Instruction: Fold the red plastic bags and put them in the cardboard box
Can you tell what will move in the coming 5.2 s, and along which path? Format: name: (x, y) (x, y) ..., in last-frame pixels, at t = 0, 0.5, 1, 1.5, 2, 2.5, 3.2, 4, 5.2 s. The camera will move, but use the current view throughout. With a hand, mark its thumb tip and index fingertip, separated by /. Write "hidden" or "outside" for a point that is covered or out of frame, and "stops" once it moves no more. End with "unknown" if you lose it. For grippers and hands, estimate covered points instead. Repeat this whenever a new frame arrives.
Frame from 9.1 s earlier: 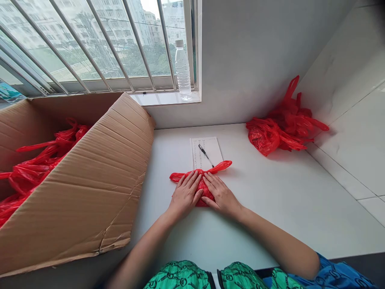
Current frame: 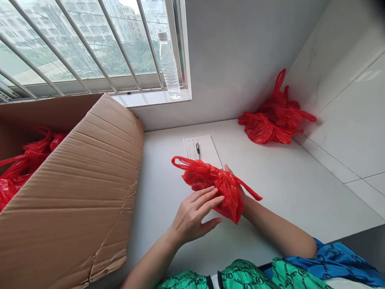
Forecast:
red plastic bag: (217, 187) (209, 201) (207, 201) (210, 190) (196, 179) (198, 179) (201, 184) (201, 184) (204, 208)
left hand: (216, 218)/(219, 200) (228, 216)/(224, 185) (222, 210)/(215, 180) (188, 179)/(189, 175) (171, 173)/(176, 171) (171, 176)/(176, 173) (181, 178)/(189, 177) (184, 184)/(186, 175) (206, 220)/(206, 196)

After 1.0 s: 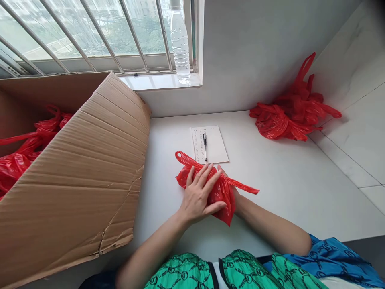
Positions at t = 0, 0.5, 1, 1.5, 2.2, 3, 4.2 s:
red plastic bag: (212, 191) (214, 181) (201, 169) (203, 169) (206, 174) (207, 174) (207, 196)
left hand: (225, 201)/(221, 171) (193, 167)/(194, 164) (176, 161)/(180, 159) (176, 164)/(181, 161) (186, 166)/(194, 166) (189, 173)/(191, 163) (208, 208)/(209, 186)
right hand: (217, 171)/(196, 174) (228, 157)/(202, 166) (240, 156)/(211, 161) (221, 168)/(214, 167) (223, 162)/(214, 166) (224, 167)/(216, 164) (208, 209)/(205, 183)

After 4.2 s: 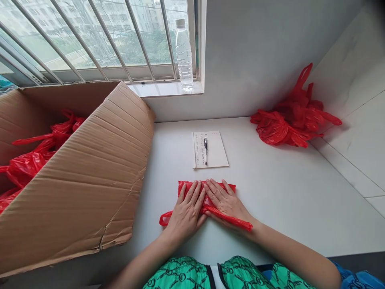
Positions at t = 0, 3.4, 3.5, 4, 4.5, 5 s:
red plastic bag: (272, 129) (272, 129) (275, 121) (278, 120) (201, 176) (205, 176)
right hand: (207, 212)/(204, 186) (262, 139)/(264, 129) (269, 132)/(271, 125) (267, 122)/(266, 125) (227, 165)/(222, 163) (224, 172)/(225, 168)

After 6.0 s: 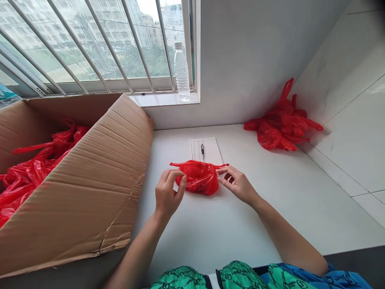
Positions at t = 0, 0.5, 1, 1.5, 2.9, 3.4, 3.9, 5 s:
red plastic bag: (199, 177) (205, 198) (200, 185) (208, 179) (220, 182) (218, 190) (213, 194) (214, 192)
left hand: (185, 177)/(185, 177) (201, 182)/(203, 175) (180, 177)/(181, 177) (183, 173)/(186, 173) (208, 199)/(211, 197) (208, 194)/(201, 201) (201, 206)/(201, 186) (204, 190)/(204, 195)
right hand: (220, 179)/(216, 174) (211, 183)/(211, 177) (227, 176)/(226, 178) (228, 171)/(228, 174) (259, 182)/(271, 172) (232, 198)/(227, 192) (219, 197)/(218, 194) (212, 182)/(212, 184)

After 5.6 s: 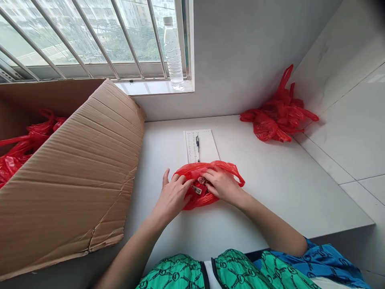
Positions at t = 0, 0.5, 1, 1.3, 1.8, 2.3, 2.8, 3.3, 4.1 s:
left hand: (188, 193)/(195, 183) (195, 186)/(194, 181) (195, 182)/(191, 193) (178, 186)/(181, 178) (179, 193)/(178, 194) (148, 140)/(156, 139) (205, 163)/(205, 168) (194, 163)/(193, 158) (172, 166)/(174, 164)
right hand: (209, 182)/(200, 178) (207, 179)/(202, 171) (204, 186)/(198, 179) (223, 189)/(215, 174) (253, 180)/(258, 183) (240, 135)/(232, 116) (215, 141)/(205, 150) (207, 164)/(200, 175) (234, 190)/(245, 199)

